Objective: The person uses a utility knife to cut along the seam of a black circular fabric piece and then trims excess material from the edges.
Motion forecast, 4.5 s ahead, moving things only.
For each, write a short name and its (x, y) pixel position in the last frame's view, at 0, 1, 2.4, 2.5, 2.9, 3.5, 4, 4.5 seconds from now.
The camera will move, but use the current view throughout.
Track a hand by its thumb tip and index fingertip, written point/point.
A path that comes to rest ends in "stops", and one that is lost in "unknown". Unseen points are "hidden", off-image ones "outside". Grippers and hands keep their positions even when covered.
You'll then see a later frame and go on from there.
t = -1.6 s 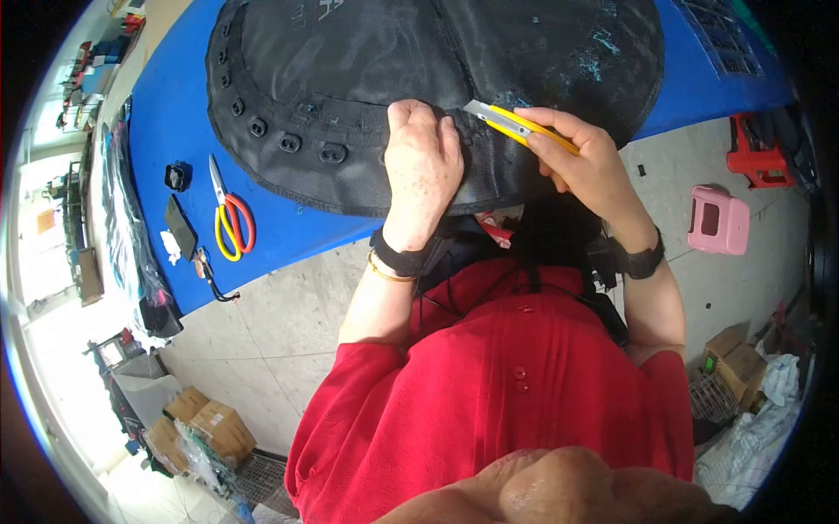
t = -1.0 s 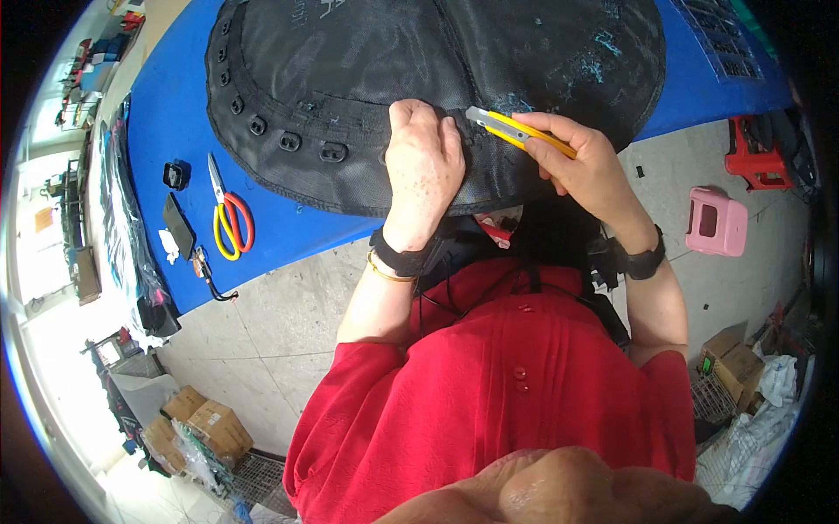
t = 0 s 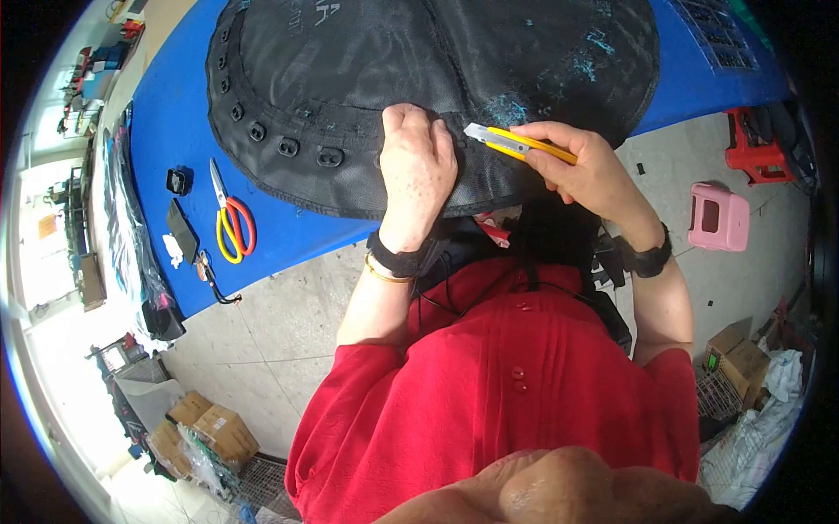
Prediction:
yellow utility knife: (520, 144) (510, 127) (519, 132) (515, 131) (512, 137) (517, 146) (519, 163) (517, 162)
right hand: (529, 155)/(514, 135) (517, 138)/(505, 118) (531, 144)/(517, 123) (525, 140)/(512, 118) (517, 147)/(504, 126) (524, 158)/(509, 138) (527, 174)/(511, 155) (529, 170)/(512, 153)

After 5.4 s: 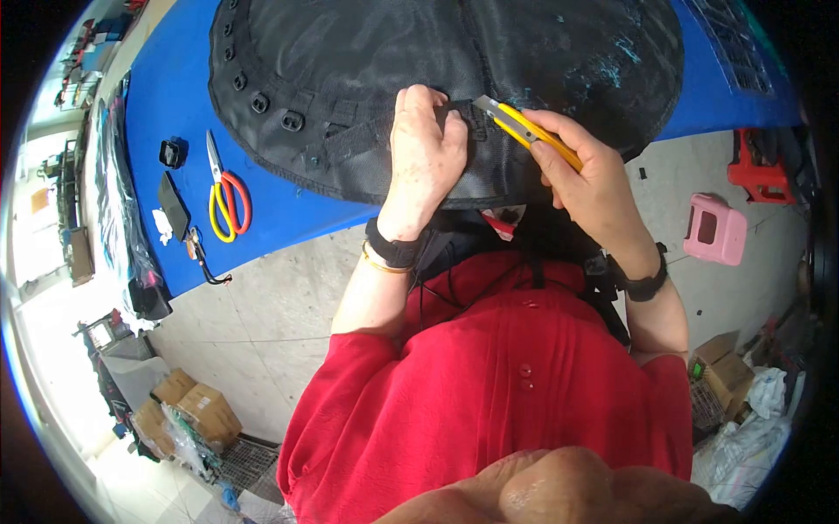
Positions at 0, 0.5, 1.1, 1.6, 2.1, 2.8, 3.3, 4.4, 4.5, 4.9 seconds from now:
yellow utility knife: (528, 131) (532, 149) (535, 146) (518, 130) (513, 134) (514, 138) (512, 136) (535, 160) stops
black circular fabric piece: (447, 65) (445, 63) (445, 65) (435, 64) (430, 64) (431, 65) (432, 65) (443, 60) (446, 59) (452, 60)
right hand: (535, 149)/(531, 121) (539, 166)/(533, 138) (537, 163)/(535, 132) (523, 146)/(521, 114) (519, 151)/(516, 116) (520, 154)/(517, 120) (518, 151)/(518, 118) (540, 176)/(533, 143) (541, 178)/(535, 143) (546, 173)/(541, 138)

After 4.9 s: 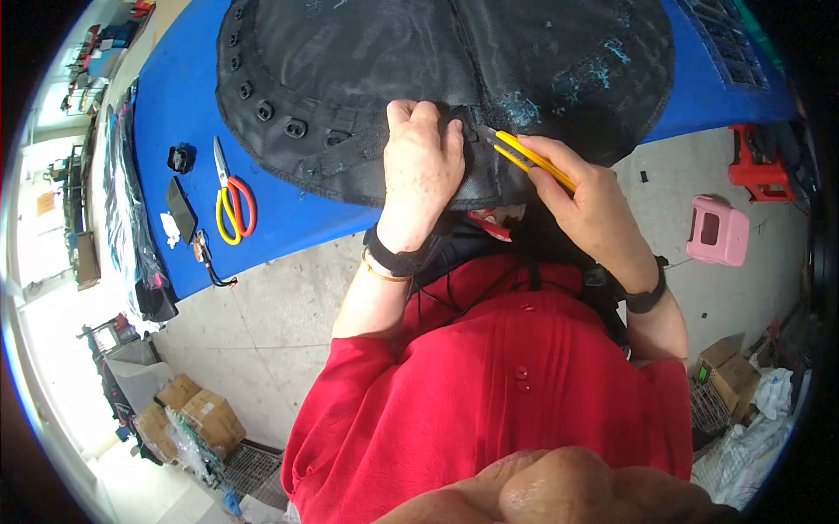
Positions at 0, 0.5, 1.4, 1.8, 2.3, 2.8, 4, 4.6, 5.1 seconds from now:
yellow utility knife: (530, 156) (520, 142) (525, 163) (525, 165) (520, 143) (510, 138) (525, 170) (555, 131) (546, 105)
left hand: (458, 123)/(435, 117) (450, 123)/(438, 115) (453, 122)/(430, 114) (453, 123)/(426, 119) (446, 120)/(429, 122) (442, 125)/(431, 126) (436, 118)/(419, 111) (471, 150)/(471, 122) (452, 121)/(440, 118)
right hand: (535, 172)/(529, 138) (531, 159)/(523, 123) (531, 180)/(520, 145) (530, 181)/(522, 147) (527, 160)/(521, 127) (516, 152)/(511, 121) (528, 185)/(520, 156) (564, 147)/(555, 117) (562, 117)/(548, 96)

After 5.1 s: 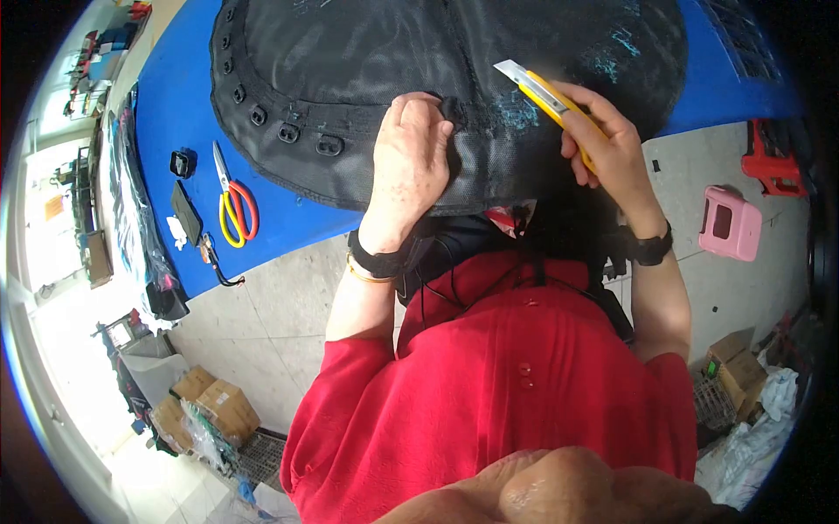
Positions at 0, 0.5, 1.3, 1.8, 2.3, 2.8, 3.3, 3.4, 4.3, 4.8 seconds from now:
yellow utility knife: (548, 102) (550, 102) (566, 52) (568, 64) (552, 78) (550, 78) (532, 86) (529, 89) (520, 97) (523, 100)
black circular fabric piece: (446, 68) (456, 64) outside outside outside outside outside outside outside outside
left hand: (447, 122)/(434, 120) (449, 125)/(437, 120) (455, 81)/(441, 75) (496, 53)/(474, 57) (489, 54)/(467, 53) (487, 53)/(468, 54) (486, 54)/(464, 52) (486, 55)/(463, 52) (487, 54)/(464, 53) (495, 57)/(468, 53)
right hand: (565, 116)/(550, 91) (570, 113)/(551, 89) (578, 58)/(565, 39) (577, 81)/(571, 62) (561, 95)/(551, 62) (554, 96)/(546, 60) (531, 103)/(531, 70) (526, 107)/(526, 73) (513, 119)/(520, 85) (516, 117)/(523, 82)

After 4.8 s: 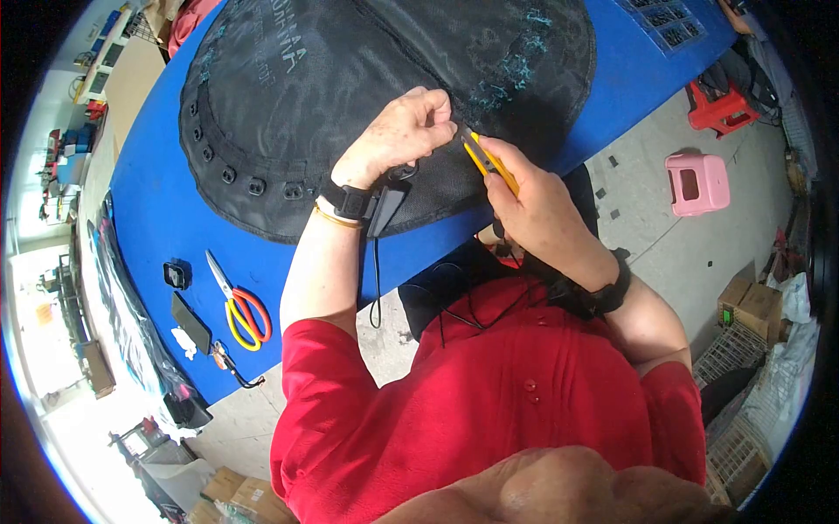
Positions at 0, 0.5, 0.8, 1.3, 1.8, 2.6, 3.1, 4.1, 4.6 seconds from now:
right hand: (488, 180)/(486, 146) (493, 176)/(484, 136) (494, 175)/(485, 139) (493, 176)/(484, 140) (494, 178)/(485, 141) (486, 188)/(478, 161) (485, 194)/(476, 161) (504, 170)/(493, 135) (496, 168)/(487, 139)

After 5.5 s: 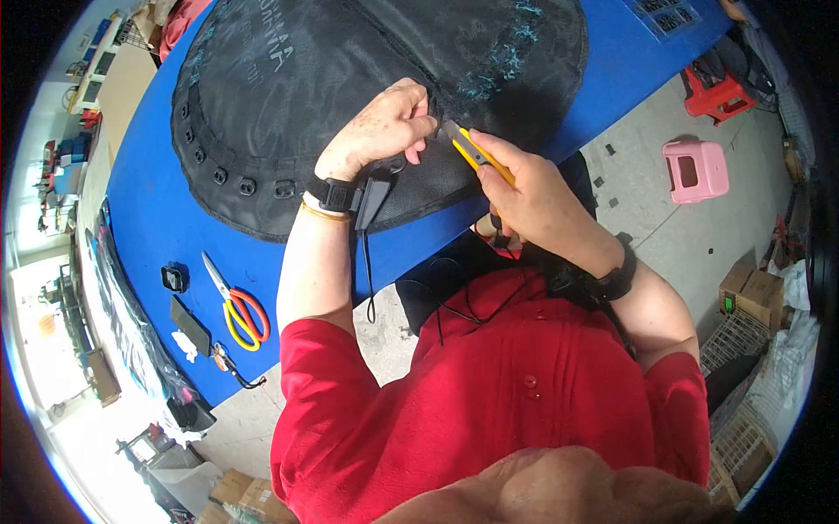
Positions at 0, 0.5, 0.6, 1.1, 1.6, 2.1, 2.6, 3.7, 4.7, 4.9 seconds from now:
yellow utility knife: (480, 156) (477, 162) (479, 160) (482, 151) (474, 161) (470, 170) (473, 172) (483, 139) (478, 148) (479, 154)
right hand: (482, 171)/(472, 146) (484, 178)/(471, 149) (485, 178)/(472, 150) (485, 167)/(473, 137) (469, 175)/(465, 140) (469, 190)/(463, 154) (475, 193)/(467, 157) (487, 160)/(476, 123) (479, 163)/(466, 132) (483, 169)/(469, 138)

